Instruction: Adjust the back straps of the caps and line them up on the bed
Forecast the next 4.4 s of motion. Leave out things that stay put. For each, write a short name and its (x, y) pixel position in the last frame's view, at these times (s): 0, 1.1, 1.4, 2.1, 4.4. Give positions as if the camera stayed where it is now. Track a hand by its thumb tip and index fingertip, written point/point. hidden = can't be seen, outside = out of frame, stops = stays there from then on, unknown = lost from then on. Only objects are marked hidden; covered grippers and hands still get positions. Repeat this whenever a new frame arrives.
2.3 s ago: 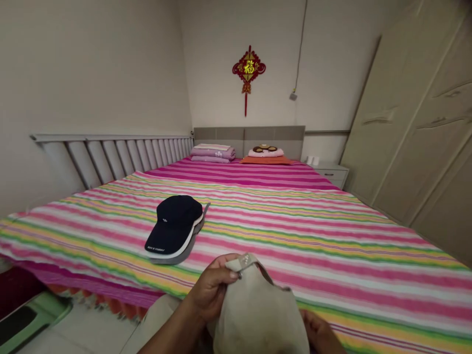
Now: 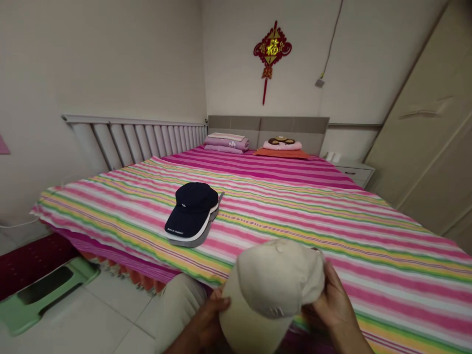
beige baseball cap: (271, 287) (203, 209) (191, 196) hidden (201, 206)
right hand: (320, 257)/(316, 253) (319, 272)/(310, 267) (318, 274)/(310, 267) (319, 274)/(311, 268) (299, 289)/(292, 299)

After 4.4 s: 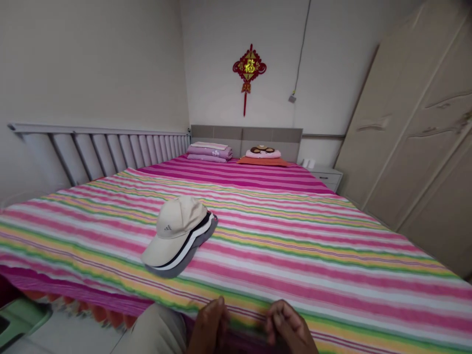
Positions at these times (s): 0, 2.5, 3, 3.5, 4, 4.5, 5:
beige baseball cap: (176, 225) (180, 204) (240, 273) (258, 308) (267, 323) (268, 336) outside
left hand: (224, 297)/(228, 321) (174, 240)/(170, 231) (232, 322)/(236, 309) unknown

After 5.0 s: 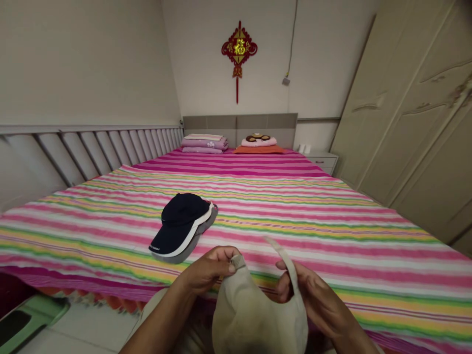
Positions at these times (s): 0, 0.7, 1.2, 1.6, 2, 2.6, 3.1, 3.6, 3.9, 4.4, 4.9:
beige baseball cap: (257, 317) (252, 321) (255, 324) (257, 329) (258, 333) (254, 334) (253, 335) (255, 339) stops
left hand: (237, 271)/(238, 268) (249, 272)/(246, 278) (247, 276)/(248, 267) (251, 293)/(247, 274) (256, 292)/(251, 278) (244, 286)/(243, 270) (245, 287)/(244, 271) (248, 295)/(247, 274) (251, 299)/(251, 277) stops
right hand: (306, 275)/(279, 266) (268, 257)/(262, 274) (273, 258)/(277, 275) (276, 263)/(278, 278) (274, 266)/(277, 280) (269, 272)/(272, 288) (261, 277)/(266, 292) (257, 283)/(265, 300) (258, 283)/(268, 298) (258, 284)/(263, 294) (254, 281)/(260, 295)

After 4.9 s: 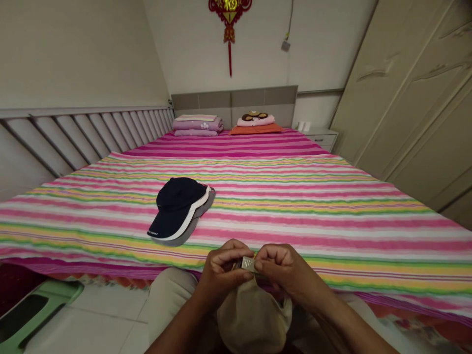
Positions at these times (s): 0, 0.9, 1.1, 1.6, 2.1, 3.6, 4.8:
beige baseball cap: (254, 315) (253, 312) (253, 314) (252, 318) (252, 320) (266, 312) (274, 264)
left hand: (251, 276)/(252, 254) (245, 265)/(241, 252) (248, 271)/(246, 257) (246, 275)/(246, 259) (245, 275)/(244, 258) (231, 250)/(239, 237) (230, 238)/(243, 236)
right hand: (253, 259)/(259, 272) (261, 260)/(266, 272) (255, 261)/(263, 272) (252, 258)/(258, 268) (249, 262)/(255, 266) (299, 281)/(282, 267) (316, 231)/(298, 230)

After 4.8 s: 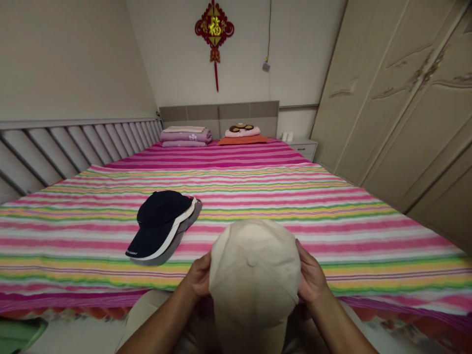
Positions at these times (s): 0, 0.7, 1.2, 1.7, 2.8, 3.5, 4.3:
beige baseball cap: (254, 277) (262, 258) (290, 230) (327, 216) (310, 219) (326, 219) (328, 212)
left hand: (210, 253)/(225, 250) (226, 230)/(238, 225) (243, 221)/(257, 218) (236, 263)/(243, 254) (267, 243)/(271, 236) (274, 199)/(296, 200) (285, 224)/(298, 231)
right hand: (292, 240)/(277, 240) (301, 254)/(287, 251) (326, 253)/(321, 241) (354, 232)/(359, 227) (337, 255)/(344, 250) (371, 251)/(373, 247) (355, 234)/(360, 235)

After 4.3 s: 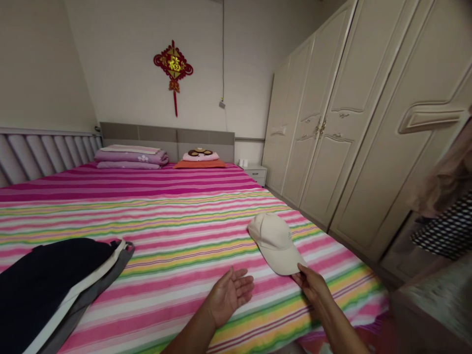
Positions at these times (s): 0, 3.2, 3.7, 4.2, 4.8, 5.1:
beige baseball cap: (274, 241) (257, 262) stops
navy baseball cap: (48, 287) (161, 269) (196, 336) outside outside outside
left hand: (232, 266)/(246, 271) outside/(113, 347) outside (121, 317)/(142, 316) (129, 325)/(125, 321) outside/(128, 348)
right hand: (295, 263)/(299, 263) (191, 351)/(181, 324) (207, 299)/(191, 305) (223, 298)/(191, 333) (219, 349)/(216, 316) outside/(224, 345)

